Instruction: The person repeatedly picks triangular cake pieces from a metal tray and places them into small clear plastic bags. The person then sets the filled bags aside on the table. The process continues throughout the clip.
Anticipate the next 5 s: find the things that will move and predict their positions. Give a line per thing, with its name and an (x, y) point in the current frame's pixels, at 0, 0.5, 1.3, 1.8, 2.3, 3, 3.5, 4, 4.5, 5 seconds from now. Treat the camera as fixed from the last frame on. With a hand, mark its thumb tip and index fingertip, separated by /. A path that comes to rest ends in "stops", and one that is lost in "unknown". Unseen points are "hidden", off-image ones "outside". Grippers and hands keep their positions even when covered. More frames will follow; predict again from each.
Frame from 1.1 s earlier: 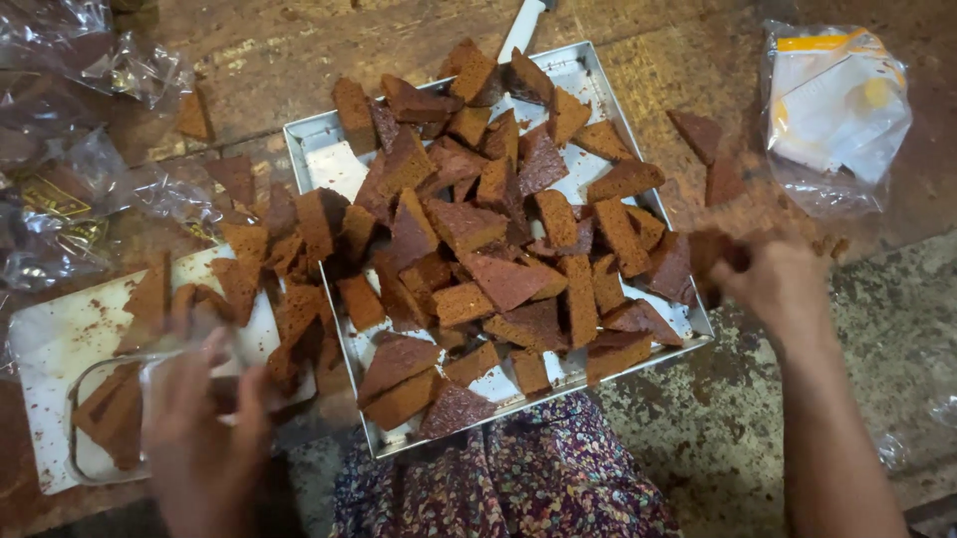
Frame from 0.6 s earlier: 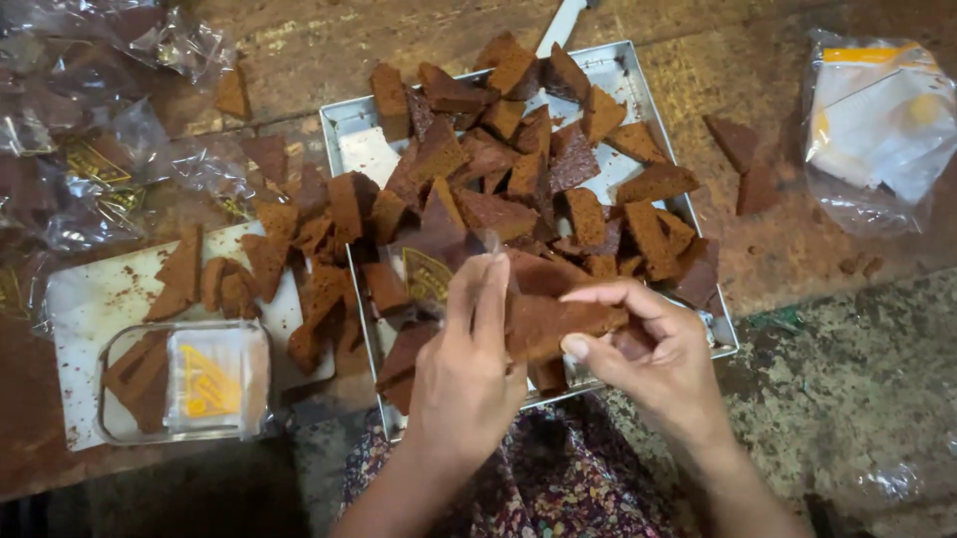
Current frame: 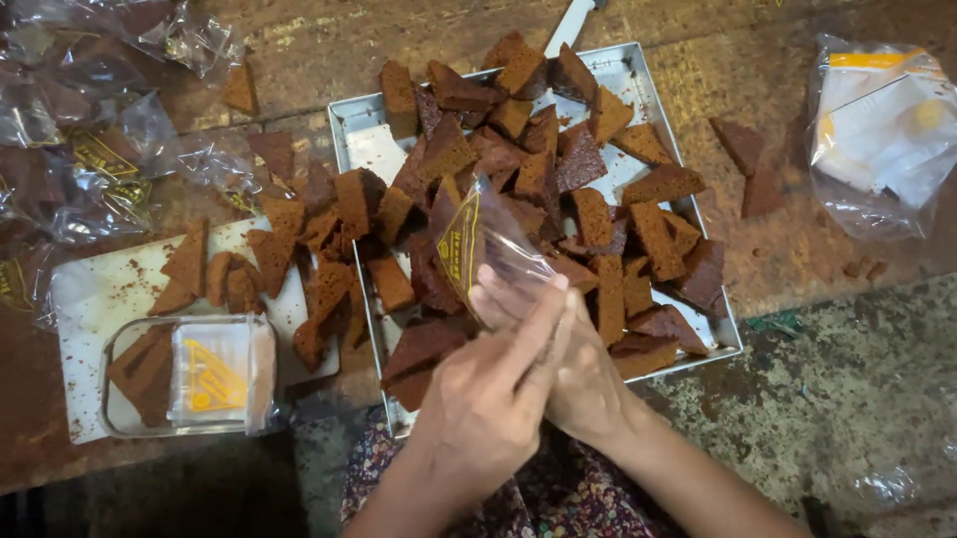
small clear bag with yellow print: (486, 247) (608, 184) outside outside outside outside outside outside outside hidden
triangular cake piece: (511, 284) (623, 160) hidden hidden hidden hidden hidden outside outside hidden
plastic pack of bags with orange strip: (882, 134) (882, 134) (882, 134) (882, 134) (882, 134) (882, 134) (882, 134) (891, 116) (879, 84) outside
triangular cake piece: (763, 191) (763, 191) (763, 191) (763, 191) (763, 191) (763, 191) (762, 181) (578, 229) stops
triangular cake piece: (643, 143) (643, 143) (643, 143) (643, 143) (643, 143) (566, 145) (519, 179) stops
triangular cake piece: (737, 143) hidden hidden hidden (718, 135) (560, 121) stops
triangular cake piece: (609, 115) (622, 110) (641, 104) hidden hidden hidden hidden hidden hidden hidden
left hand: (541, 346)/(559, 303) (234, 347)/(205, 315) (217, 371)/(202, 379) (225, 374)/(203, 379) (214, 372)/(214, 350) (222, 360)/(219, 341) (219, 360)/(212, 351) stops
right hand: (506, 348)/(493, 317) (740, 185)/(675, 195) (643, 121)/(638, 93) (699, 135)/(696, 92) (703, 135)/(714, 98) (659, 127)/(665, 105) (758, 211)/(769, 172) (828, 183)/outside (851, 125)/(923, 86) (791, 58)/(817, 26)

